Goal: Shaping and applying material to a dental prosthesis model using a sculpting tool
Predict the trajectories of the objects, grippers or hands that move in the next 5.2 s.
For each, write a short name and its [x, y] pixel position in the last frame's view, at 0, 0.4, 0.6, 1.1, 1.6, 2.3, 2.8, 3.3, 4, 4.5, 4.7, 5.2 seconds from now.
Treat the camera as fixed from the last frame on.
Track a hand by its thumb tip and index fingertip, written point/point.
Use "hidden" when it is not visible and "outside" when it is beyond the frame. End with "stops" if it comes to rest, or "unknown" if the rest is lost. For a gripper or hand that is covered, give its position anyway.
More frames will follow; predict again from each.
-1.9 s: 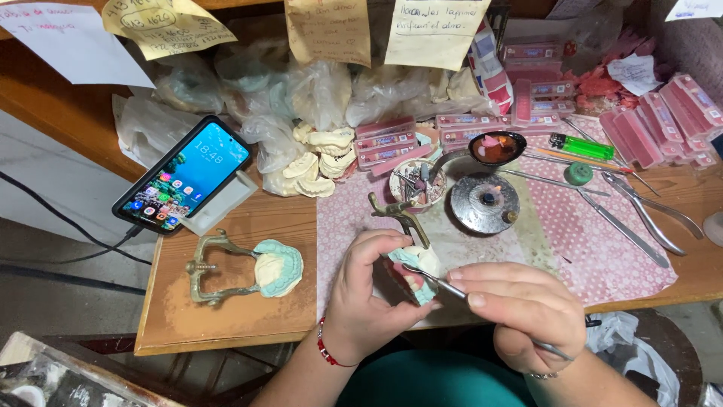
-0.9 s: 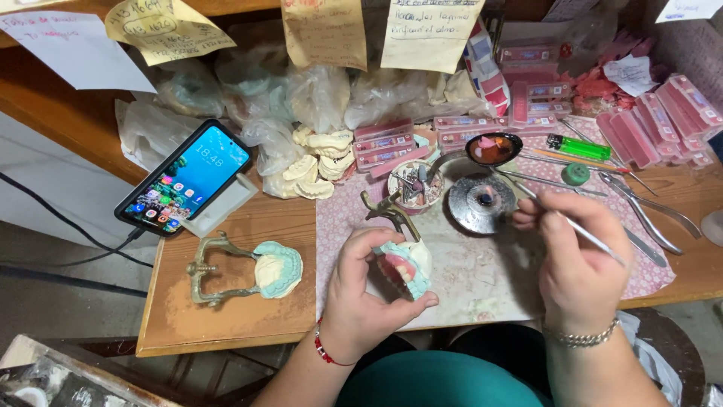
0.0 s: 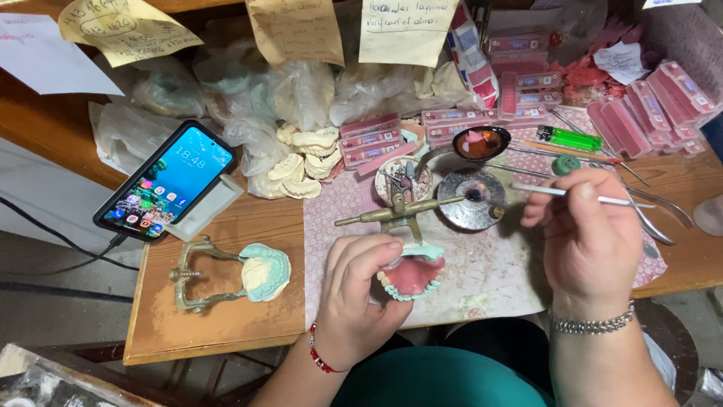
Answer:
pink wax denture model on brass articulator arm: [410, 271] [409, 265] [409, 266] [412, 267] [411, 267] [410, 265] [410, 264] [405, 265] [397, 260] [401, 259] stops
metal wax spatula with thick handle: [571, 194] [574, 166] [573, 165] [541, 243] [528, 247] [510, 284] [525, 285] [535, 259] [573, 205] [546, 194] [550, 196] [552, 196]
left hand: [403, 277]/[394, 250] [397, 276]/[392, 239] [397, 275]/[392, 240] [394, 279]/[399, 245] [389, 283]/[399, 240] [388, 282]/[401, 240] [390, 285]/[401, 237] [400, 278]/[387, 243] [410, 287]/[373, 231] [412, 299]/[380, 226] [413, 300]/[381, 227] [414, 295]/[389, 229]
right hand: [580, 184]/[565, 185] [570, 152]/[556, 155] [570, 151]/[557, 154] [559, 240]/[531, 240] [541, 244]/[519, 242] [503, 286]/[489, 274] [522, 287]/[504, 273] [551, 262]/[529, 249] [584, 199]/[558, 192] [551, 181]/[534, 186] [557, 179]/[538, 189] [563, 180]/[541, 188]

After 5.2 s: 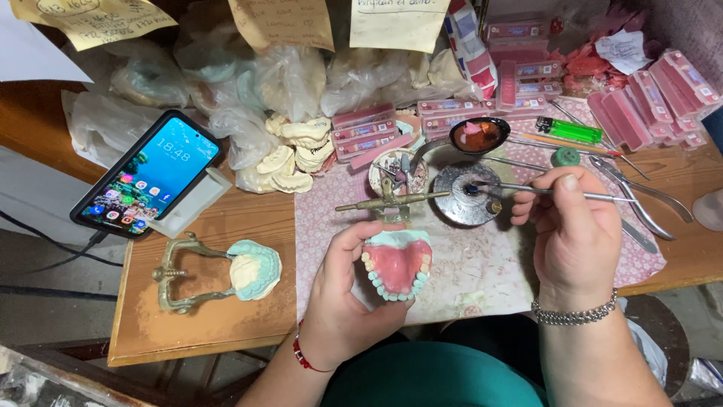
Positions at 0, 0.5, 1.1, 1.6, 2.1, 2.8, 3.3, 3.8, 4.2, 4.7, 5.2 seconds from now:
metal wax spatula with thick handle: [551, 192] [554, 193] [554, 192] [555, 192] [540, 206] [514, 247] [522, 245] [513, 247] [512, 248] [514, 251] [493, 246]
left hand: [407, 296]/[382, 228] [408, 298]/[382, 227] [408, 298]/[383, 228] [404, 301]/[386, 228] [401, 302]/[390, 228] [400, 303]/[394, 229] [400, 308]/[393, 231] [408, 320]/[395, 235] [412, 322]/[395, 234] [403, 321]/[393, 232] [399, 328]/[391, 236]
right hand: [563, 175]/[540, 184] [567, 175]/[543, 184] [568, 175]/[545, 183] [568, 176]/[544, 184] [573, 196]/[549, 200] [528, 246]/[509, 246] [540, 241]/[519, 242] [532, 249]/[506, 244] [530, 251]/[503, 246] [535, 252]/[506, 248] [515, 243]/[489, 239]

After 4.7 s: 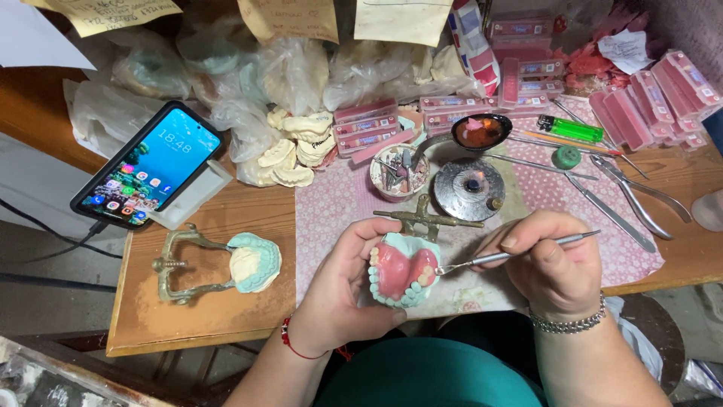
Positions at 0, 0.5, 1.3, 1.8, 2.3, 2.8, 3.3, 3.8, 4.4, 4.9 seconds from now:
metal wax spatula with thick handle: [519, 251] [497, 245] [487, 263] [487, 259] [500, 261] [518, 257] [531, 287] [531, 296] [528, 314] [525, 284]
left hand: [405, 319]/[397, 230] [402, 326]/[395, 234] [390, 324]/[386, 229] [392, 325]/[388, 229] [401, 318]/[390, 226] [399, 312]/[393, 224] [392, 308]/[389, 223] [399, 309]/[389, 223] stops
right hand: [540, 252]/[510, 248] [520, 243]/[494, 239] [513, 255]/[484, 257] [515, 250]/[489, 254] [520, 258]/[491, 257] [530, 253]/[500, 254] [535, 294]/[504, 279] [532, 302]/[502, 287] [531, 327]/[496, 304] [533, 293]/[505, 277]

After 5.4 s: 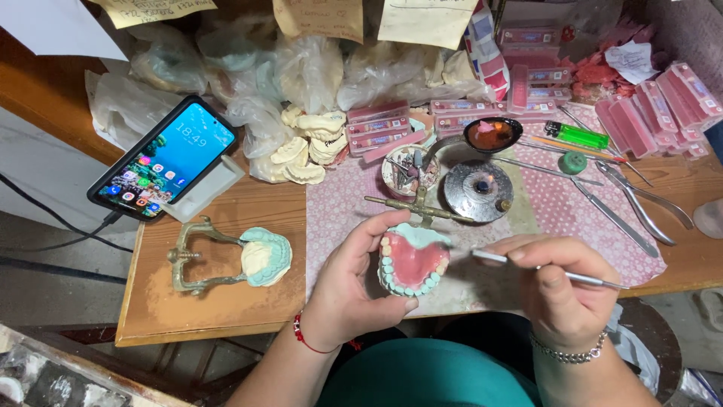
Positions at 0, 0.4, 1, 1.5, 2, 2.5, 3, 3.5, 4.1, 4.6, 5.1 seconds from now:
pink wax denture model on brass articulator arm: [412, 258] [413, 258] [410, 258] [409, 258] [411, 258] [413, 258] [403, 251] [398, 250] [427, 263] stops
metal wax spatula with thick handle: [533, 267] [524, 274] [526, 255] [523, 255] [526, 269] [532, 272] [559, 220] [534, 217] stops
thin double-ended metal carver: [547, 171] [547, 171] [547, 171] [547, 171] [547, 171] [547, 171] [547, 171] [547, 171] [547, 171] [636, 238] [552, 304]
left hand: [414, 301]/[406, 215] [413, 303]/[407, 218] [411, 306]/[403, 219] [410, 305]/[400, 219] [410, 301]/[401, 216] [409, 296]/[405, 216] [413, 290]/[393, 214] [415, 293]/[386, 218] [427, 294]/[421, 235] [426, 296]/[425, 238] [425, 283]/[424, 235]
right hand: [545, 275]/[519, 260] [531, 281]/[503, 267] [544, 259]/[520, 248] [547, 258]/[518, 249] [537, 277]/[510, 262] [534, 280]/[512, 262] [554, 233]/[552, 196] [569, 189]/[560, 182] [556, 161]/[559, 160] [562, 240]/[579, 233] [491, 284]/[512, 292]

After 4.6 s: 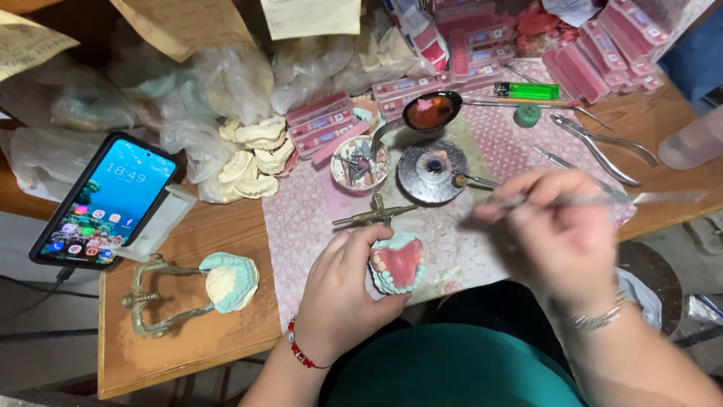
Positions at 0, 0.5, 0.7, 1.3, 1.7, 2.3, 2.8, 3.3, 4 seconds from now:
thin double-ended metal carver: [593, 200] [523, 280] [516, 283] [511, 290] [508, 291] [509, 297] [505, 297] [570, 197] [533, 67]
right hand: [521, 214]/[536, 204] [461, 271]/[481, 276] [457, 274]/[473, 280] [453, 274]/[468, 282] [449, 272]/[466, 281] [453, 280]/[473, 289] [450, 278]/[468, 288] [509, 183]/[525, 182] [496, 74]/[514, 76]

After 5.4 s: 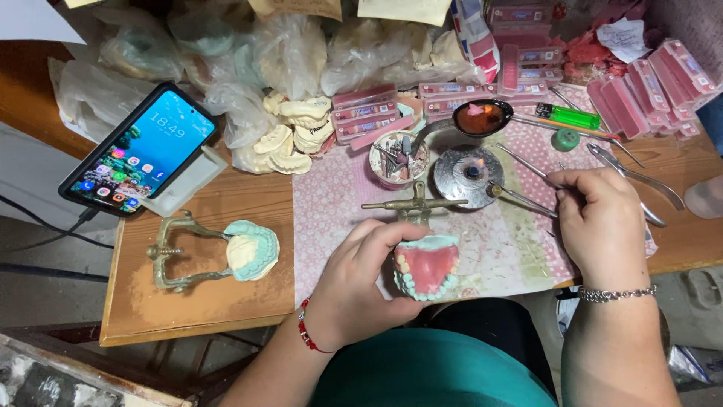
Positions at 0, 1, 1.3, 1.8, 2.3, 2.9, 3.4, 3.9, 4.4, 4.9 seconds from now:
pink wax denture model on brass articulator arm: [426, 265] [411, 267] [411, 261] [421, 261] [440, 265] [484, 278] [454, 266] [394, 209] stops
metal wax spatula with thick handle: [533, 206] [538, 206] [565, 231] [495, 265] [514, 269] [572, 264] [551, 242] [586, 182] [578, 170] [591, 127]
thin double-ended metal carver: [547, 177] [562, 179] stops
left hand: [410, 294]/[419, 234] [427, 293]/[403, 236] [422, 300]/[396, 228] [437, 314]/[399, 235] [441, 301]/[417, 246] [400, 271]/[396, 198] [427, 317]/[422, 230] [394, 260]/[358, 249] [383, 246]/[364, 226] [379, 245]/[361, 224]
right hand: [566, 193]/[553, 177] [565, 214]/[553, 218] [581, 212]/[573, 192] [442, 333]/[488, 271] [439, 317]/[501, 274] [505, 323]/[534, 256] [492, 287]/[513, 239] [560, 176]/[533, 168] [556, 175]/[552, 168] [572, 131]/[559, 126]

